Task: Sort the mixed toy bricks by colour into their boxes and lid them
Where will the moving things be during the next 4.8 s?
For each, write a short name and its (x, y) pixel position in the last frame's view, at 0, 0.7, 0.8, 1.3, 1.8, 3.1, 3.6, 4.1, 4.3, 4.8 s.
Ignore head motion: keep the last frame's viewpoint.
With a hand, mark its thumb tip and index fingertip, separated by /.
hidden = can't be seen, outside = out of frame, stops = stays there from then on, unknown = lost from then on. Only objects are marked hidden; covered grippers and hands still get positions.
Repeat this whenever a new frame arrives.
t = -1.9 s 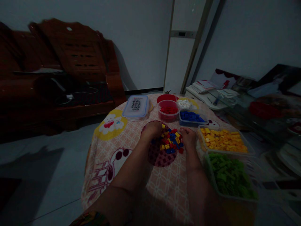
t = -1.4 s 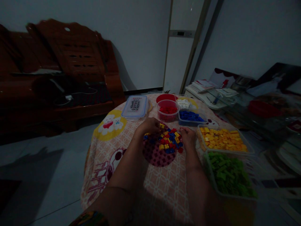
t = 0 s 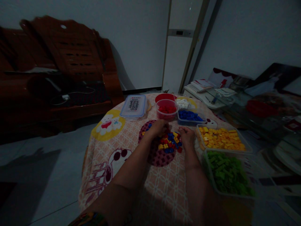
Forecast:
left hand: (165, 129)/(169, 129) (168, 116)/(170, 107) (167, 117)/(170, 109) (164, 133)/(170, 133) (167, 128)/(169, 128) (151, 119)/(152, 117) stops
right hand: (180, 129)/(178, 128) (180, 129)/(178, 128) (180, 129)/(178, 128) (180, 129)/(178, 128) (181, 129)/(178, 128) (169, 134)/(167, 134) (176, 136)/(174, 136) (175, 133)/(174, 132) (178, 130)/(177, 129) (177, 118)/(175, 115)

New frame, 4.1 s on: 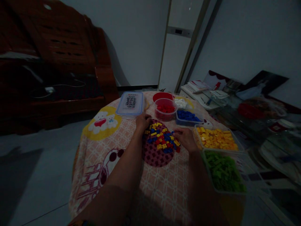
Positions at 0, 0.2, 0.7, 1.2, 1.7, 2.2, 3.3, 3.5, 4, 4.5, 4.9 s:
red toy brick: hidden hidden hidden hidden hidden hidden (176, 139) (173, 132) hidden hidden hidden
right hand: (174, 133)/(172, 132) (176, 130)/(175, 128) (176, 117)/(174, 115) (167, 132)/(170, 132) (166, 131)/(167, 132) (170, 121)/(171, 120) (177, 138)/(177, 139) (174, 131)/(172, 133) (176, 114)/(177, 107) (178, 140)/(177, 139) (183, 138)/(182, 138)

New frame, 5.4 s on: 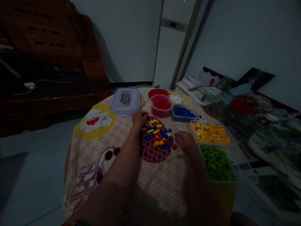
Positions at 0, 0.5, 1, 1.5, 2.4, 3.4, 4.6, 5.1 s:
red toy brick: (174, 147) (174, 147) (174, 147) (173, 148) (164, 122) hidden hidden hidden
right hand: (176, 140)/(173, 135) (172, 140)/(173, 140) (175, 111)/(176, 107) (175, 147)/(173, 145) (166, 121)/(166, 121) (174, 133)/(172, 131) (168, 137)/(171, 141) (167, 132)/(170, 135)

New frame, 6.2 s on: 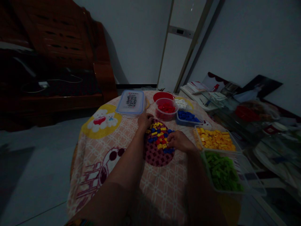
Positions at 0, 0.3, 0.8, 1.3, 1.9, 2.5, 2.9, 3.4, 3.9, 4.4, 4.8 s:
red toy brick: hidden (170, 140) (169, 131) hidden hidden hidden hidden hidden hidden hidden hidden
right hand: (168, 145)/(168, 145) (173, 145)/(170, 146) (170, 131)/(169, 129) (169, 126)/(167, 125) (173, 134)/(170, 133) (163, 132)/(163, 134) (164, 129)/(163, 131) (168, 127)/(167, 128) (162, 142)/(160, 140) (164, 134)/(165, 137) (172, 112)/(172, 112)

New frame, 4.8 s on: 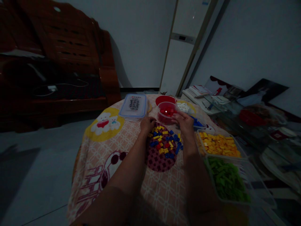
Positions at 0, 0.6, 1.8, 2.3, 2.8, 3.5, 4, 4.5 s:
right hand: (175, 116)/(174, 115) (159, 141)/(162, 145) (177, 127)/(175, 125) (169, 149)/(166, 148) (165, 136)/(166, 136) (164, 140)/(163, 141) (157, 147)/(157, 149) (158, 148)/(157, 149)

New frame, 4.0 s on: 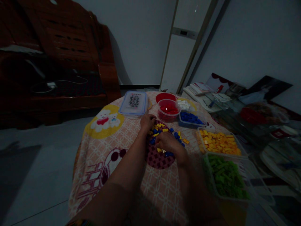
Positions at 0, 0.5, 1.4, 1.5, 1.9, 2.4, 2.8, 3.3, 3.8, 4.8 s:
red toy brick: hidden hidden hidden hidden (160, 146) (162, 135) (164, 127) hidden hidden hidden
right hand: (157, 145)/(156, 146) (158, 146)/(157, 147) (153, 144)/(154, 143) (155, 141)/(155, 140) (167, 138)/(168, 139) (157, 148)/(154, 145) (165, 129)/(164, 124) (185, 123)/(183, 121) (171, 131)/(171, 130) (188, 122)/(187, 122)

